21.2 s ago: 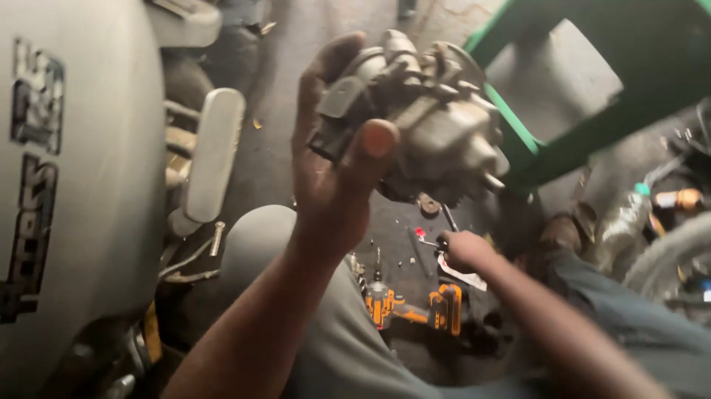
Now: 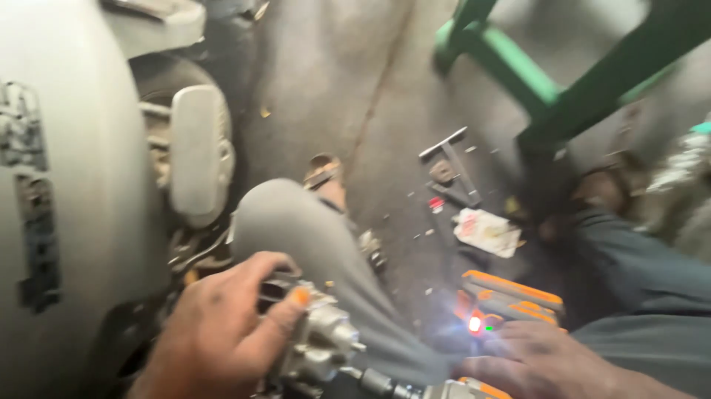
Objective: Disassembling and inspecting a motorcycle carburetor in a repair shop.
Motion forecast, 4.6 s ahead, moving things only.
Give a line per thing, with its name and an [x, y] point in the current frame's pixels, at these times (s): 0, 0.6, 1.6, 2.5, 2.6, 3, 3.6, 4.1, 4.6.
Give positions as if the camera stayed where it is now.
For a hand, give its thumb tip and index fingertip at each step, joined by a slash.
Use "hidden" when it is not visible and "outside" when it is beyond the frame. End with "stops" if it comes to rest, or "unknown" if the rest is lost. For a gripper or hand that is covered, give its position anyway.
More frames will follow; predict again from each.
metal carburetor: [311, 338] [355, 175] [446, 199] [520, 235] [517, 233] [511, 222] [533, 212] [530, 198] [521, 195]
orange cordless impact driver: [494, 349] [503, 270] hidden [447, 316] stops
left hand: [295, 295]/[287, 274] [297, 135]/[325, 134] [434, 188]/[443, 140] [502, 298]/[477, 178] [500, 290]/[476, 181] [491, 258]/[471, 176] [457, 229]/[478, 261] [482, 237]/[490, 249] [460, 218]/[452, 247]
right hand: [503, 373]/[476, 361] [497, 287]/[495, 277] [428, 273]/[422, 263] [580, 260]/[494, 218] [572, 253]/[495, 230] [592, 251]/[518, 196] [645, 260]/[541, 182] [637, 249]/[530, 176] [616, 217]/[524, 200]

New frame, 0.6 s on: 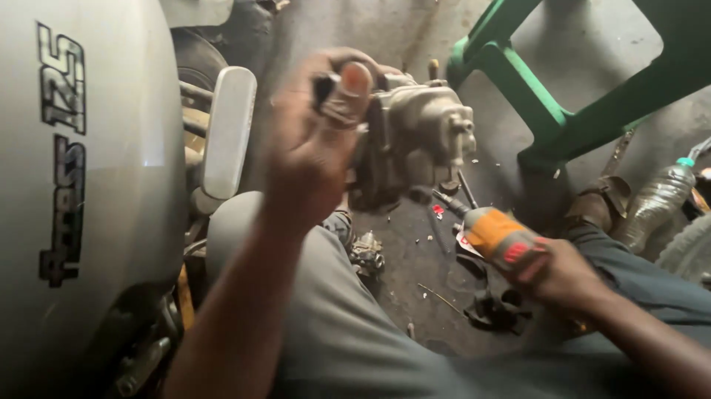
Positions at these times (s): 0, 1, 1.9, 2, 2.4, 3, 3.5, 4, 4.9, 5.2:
metal carburetor: [405, 139] [509, 172] [569, 217] [564, 215] [562, 204] [583, 194] [587, 179] [566, 176] [541, 183] [540, 185]
orange cordless impact driver: [513, 253] hidden [444, 295] stops
left hand: [349, 85]/[370, 89] [499, 159]/[512, 105] [565, 284]/[531, 152] [561, 275]/[530, 156] [549, 241]/[530, 149] [502, 208]/[515, 243] [538, 218]/[535, 231] [512, 195]/[489, 227] [472, 201]/[482, 229] [474, 204]/[485, 221]
right hand: [506, 269]/[503, 259] [430, 251]/[424, 241] [630, 247]/[527, 199] [616, 239]/[525, 211] [645, 239]/[558, 177] [710, 250]/[586, 163] [704, 239]/[577, 155] [659, 205]/[557, 182] [683, 235]/[562, 161] [685, 221]/[549, 165]

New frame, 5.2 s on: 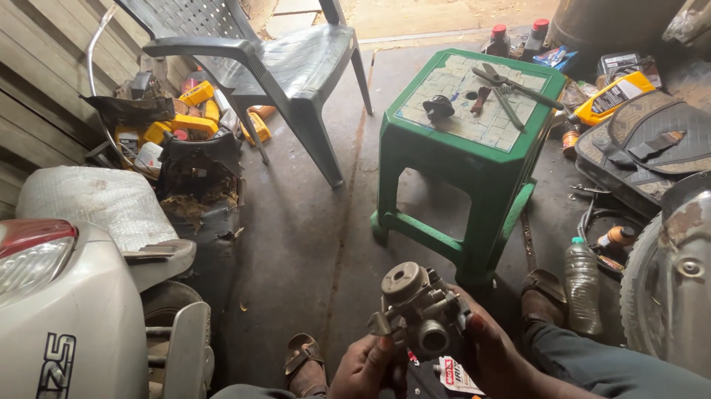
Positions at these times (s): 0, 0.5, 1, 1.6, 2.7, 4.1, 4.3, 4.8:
metal carburetor: [420, 309] [418, 311] [420, 311] [408, 302] [250, 289] [364, 267] [370, 263] [333, 293]
black rubber hose: hidden hidden hidden hidden [428, 352] [390, 361] [391, 355] [397, 370]
left hand: [386, 339]/[413, 347] [384, 346]/[405, 364] [391, 351]/[410, 350] [396, 337]/[395, 297] [215, 303]/[243, 278] [331, 284]/[354, 264] [352, 289]/[366, 270] [310, 313]/[333, 296]
right hand: [479, 311]/[422, 292] [480, 318]/[424, 289] [481, 319]/[427, 290] [469, 325]/[429, 280] [428, 327]/[422, 312] [394, 377]/[376, 363] [394, 373]/[381, 346] [423, 390]/[403, 380]

